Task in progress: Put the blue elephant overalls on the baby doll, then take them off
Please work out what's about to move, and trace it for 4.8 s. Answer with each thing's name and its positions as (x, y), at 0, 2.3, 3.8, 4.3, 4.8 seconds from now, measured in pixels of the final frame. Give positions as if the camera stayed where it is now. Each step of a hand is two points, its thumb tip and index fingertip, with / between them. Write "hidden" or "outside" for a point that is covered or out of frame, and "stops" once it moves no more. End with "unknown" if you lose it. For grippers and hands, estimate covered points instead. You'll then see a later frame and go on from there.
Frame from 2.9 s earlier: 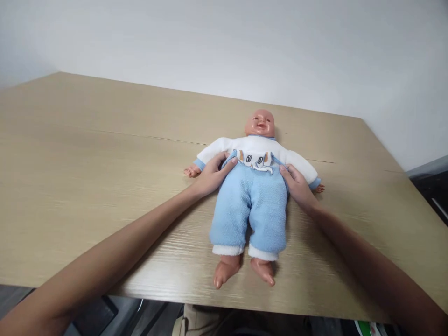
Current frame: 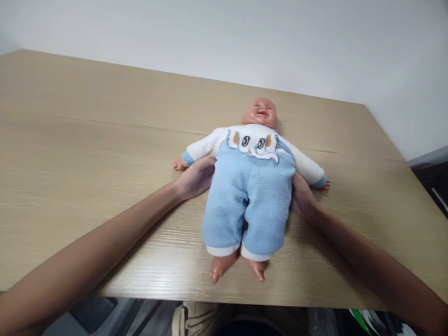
right hand: (284, 167)/(275, 169) (286, 164)/(279, 168) (286, 159)/(280, 157) (285, 157)/(279, 155) (286, 160)/(286, 165)

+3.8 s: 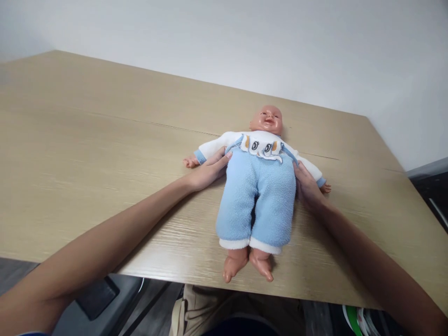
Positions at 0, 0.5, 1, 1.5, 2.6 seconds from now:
left hand: (233, 154)/(240, 154) (234, 147)/(238, 151) (233, 150)/(232, 155) (231, 148)/(230, 149) (229, 154)/(228, 155)
right hand: (291, 161)/(285, 160) (290, 159)/(284, 158) (291, 161)/(290, 167) (296, 144)/(300, 150) (233, 135)/(223, 126)

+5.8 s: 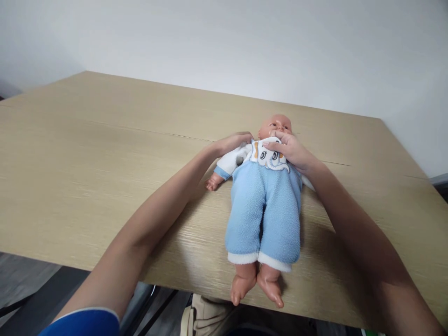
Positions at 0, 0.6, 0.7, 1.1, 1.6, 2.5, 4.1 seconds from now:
left hand: (252, 144)/(250, 146) (251, 148)/(250, 146) (250, 149)/(250, 145) (226, 174)/(231, 150) unknown
right hand: (259, 142)/(275, 146) (264, 154)/(272, 158) (264, 153)/(272, 158) (265, 153)/(271, 158) (277, 154)/(284, 154) (322, 187)/(336, 172) (312, 166)/(297, 169)

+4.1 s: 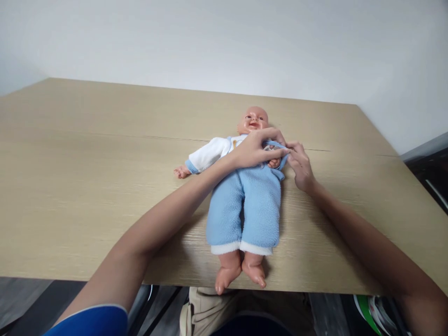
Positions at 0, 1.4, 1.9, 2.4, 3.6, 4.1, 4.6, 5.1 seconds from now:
left hand: (291, 152)/(282, 149) (271, 140)/(270, 139) (267, 135)/(267, 134) (267, 140)/(269, 140) (224, 162)/(221, 158) (224, 161)/(220, 166) (264, 151)/(262, 147) (282, 159)/(286, 148)
right hand: (288, 155)/(276, 160) (279, 143)/(284, 152) unknown

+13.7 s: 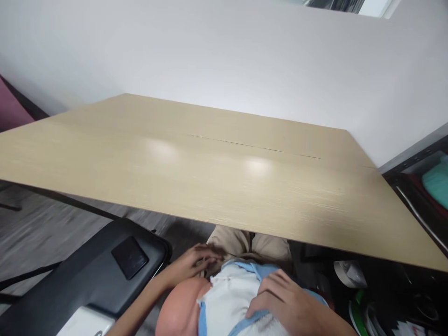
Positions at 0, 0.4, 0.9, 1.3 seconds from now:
blue elephant overalls: (274, 287) (282, 291) (276, 297) (281, 309)
left hand: (222, 261)/(225, 258) outside/(254, 315) (219, 312)/(220, 296) (219, 298)/(241, 272)
right hand: (251, 334)/(239, 313) (244, 335)/outside (286, 332)/outside (252, 255)/(242, 260)

